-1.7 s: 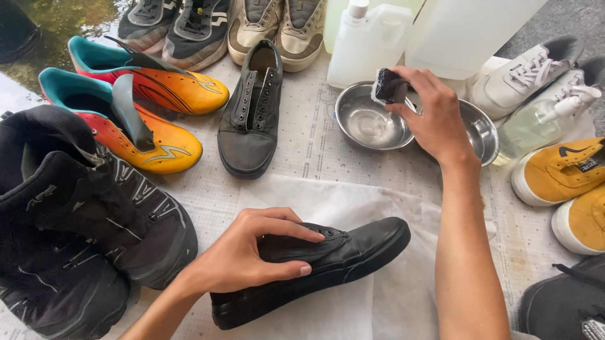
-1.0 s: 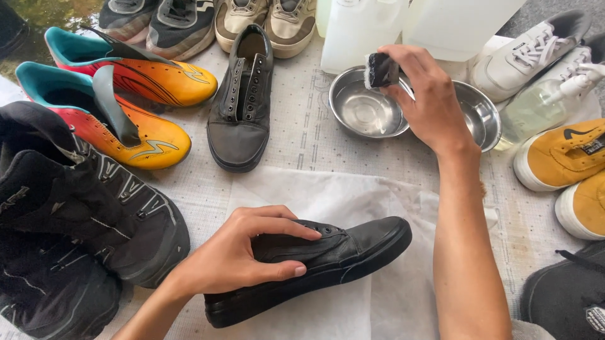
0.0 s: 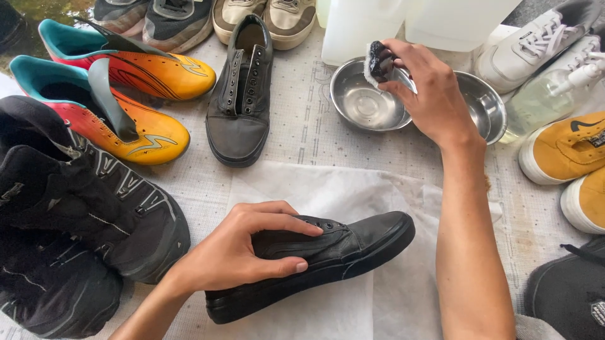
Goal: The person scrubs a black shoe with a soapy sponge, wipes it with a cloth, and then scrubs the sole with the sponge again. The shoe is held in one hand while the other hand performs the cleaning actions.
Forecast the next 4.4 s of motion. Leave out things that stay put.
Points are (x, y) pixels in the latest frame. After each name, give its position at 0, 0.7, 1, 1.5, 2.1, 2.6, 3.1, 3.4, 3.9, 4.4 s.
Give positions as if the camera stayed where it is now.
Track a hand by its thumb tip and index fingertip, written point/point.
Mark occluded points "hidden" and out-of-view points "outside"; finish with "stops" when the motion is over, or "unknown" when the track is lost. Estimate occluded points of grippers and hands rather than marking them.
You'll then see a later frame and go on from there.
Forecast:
black laceless sneaker: (317, 258) (316, 258) (316, 259) (315, 258) (309, 264) (309, 267) (310, 272) (308, 266) (312, 269) (313, 269)
black brush with white bristles: (381, 63) (384, 62) (383, 64) (375, 60) (370, 41) (369, 71) (388, 43) (415, 20) (395, 28) (411, 16)
left hand: (307, 265)/(321, 235) (308, 264)/(323, 236) (307, 265)/(323, 236) (307, 264)/(322, 237) (305, 269)/(321, 239) (304, 269)/(321, 239) (304, 271)/(321, 245) (303, 267)/(319, 241) (305, 274)/(321, 248) (307, 274)/(324, 248)
right hand: (378, 85)/(382, 42) (378, 83)/(387, 40) (378, 84)/(387, 41) (374, 80)/(379, 41) (390, 40)/(395, 18) (384, 65)/(379, 26) (392, 61)/(394, 18) (393, 48)/(407, 7) (390, 61)/(389, 25) (388, 35)/(400, 2)

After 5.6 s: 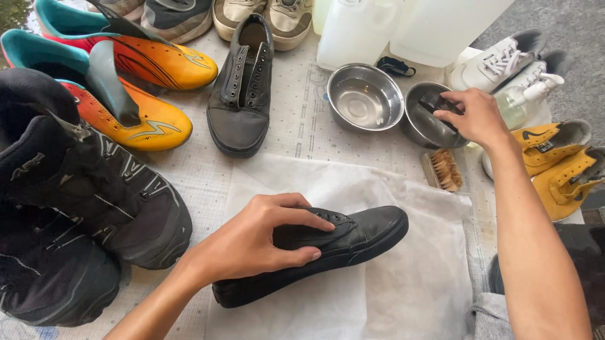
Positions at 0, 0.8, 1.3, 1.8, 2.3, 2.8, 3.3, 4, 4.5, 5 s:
black laceless sneaker: (317, 247) (322, 245) (324, 241) (326, 241) (315, 227) (295, 214) (302, 220) stops
black brush with white bristles: (441, 107) (461, 94) (486, 81) (471, 83) (471, 83) (463, 88) stops
left hand: (317, 252)/(333, 231) (319, 251)/(335, 229) (319, 247)/(333, 225) (321, 248)/(334, 225) (313, 239)/(319, 215) (292, 214)/(299, 193) (299, 222)/(306, 200) stops
right hand: (434, 114)/(441, 95) (455, 104)/(474, 79) (479, 95)/(502, 68) (465, 98)/(486, 67) (464, 100)/(483, 69) (459, 106)/(473, 74) stops

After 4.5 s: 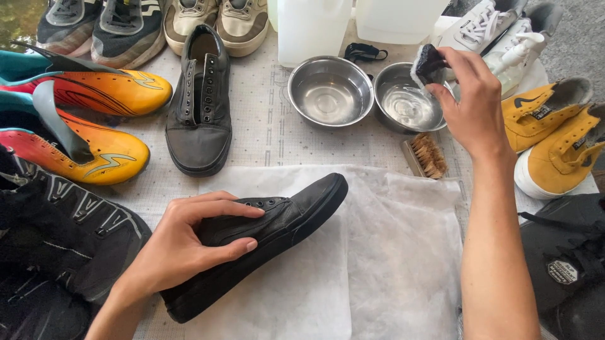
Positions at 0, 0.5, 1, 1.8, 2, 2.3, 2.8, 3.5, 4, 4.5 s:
black brush with white bristles: (428, 66) (428, 68) (426, 69) (425, 68) (425, 69) (424, 69) (425, 69) (450, 35) (426, 75) (461, 2)
right hand: (427, 85)/(437, 48) (426, 87)/(436, 51) (425, 87)/(435, 51) (424, 87)/(434, 51) (423, 88)/(433, 51) (422, 89)/(433, 51) (424, 89)/(432, 50) (451, 49)/outside (441, 79)/(412, 50) (459, 34)/outside

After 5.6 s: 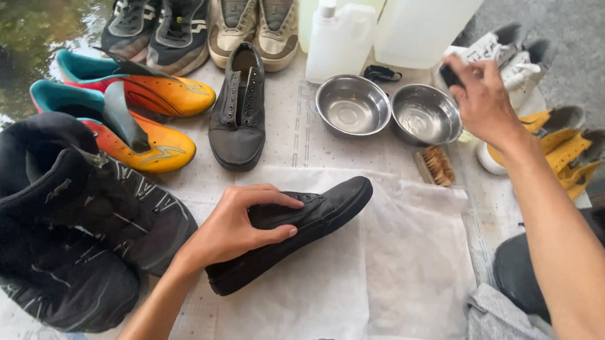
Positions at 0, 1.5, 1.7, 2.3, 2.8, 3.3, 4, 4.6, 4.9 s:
black brush with white bristles: (451, 76) hidden (447, 70) (391, 149) (356, 197) (353, 200) (357, 199) (344, 209) (344, 206)

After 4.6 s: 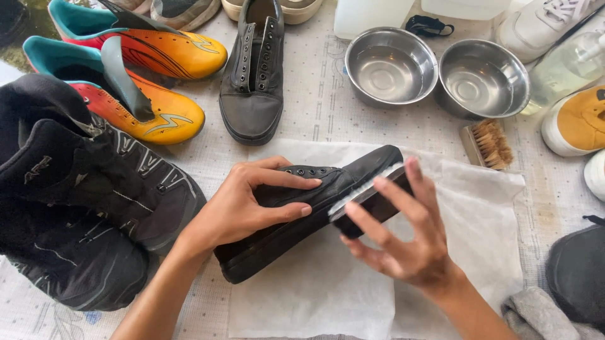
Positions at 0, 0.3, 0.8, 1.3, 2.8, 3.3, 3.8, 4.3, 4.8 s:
black brush with white bristles: (372, 201) (373, 198) (410, 175) (385, 189) (391, 196) (387, 191) (381, 195) (416, 176) (396, 189)
left hand: (310, 207)/(320, 182) (310, 206)/(318, 180) (314, 212)/(323, 185) (314, 211)/(323, 183) (317, 214)/(325, 188) stops
right hand: (347, 231)/(359, 202) (346, 226)/(362, 196) (365, 206)/(387, 168) (351, 220)/(371, 186) (354, 217)/(373, 188) (353, 219)/(369, 195) (356, 223)/(371, 185) (379, 215)/(388, 176) (375, 221)/(379, 183)

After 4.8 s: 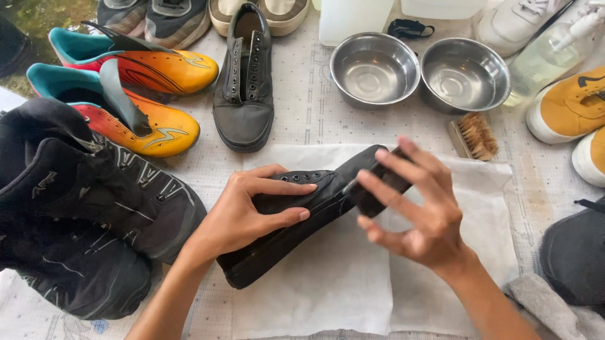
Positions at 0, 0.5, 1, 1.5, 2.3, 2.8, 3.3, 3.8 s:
black brush with white bristles: (381, 181) (387, 178) (414, 150) (376, 189) (408, 160) (385, 177) (396, 161) (399, 144)
right hand: (363, 214)/(365, 177) (369, 209)/(375, 172) (375, 189)/(381, 153) (346, 218)/(350, 187) (372, 195)/(382, 160) (372, 208)/(370, 174) (398, 185)/(384, 151) (404, 158)/(386, 134)

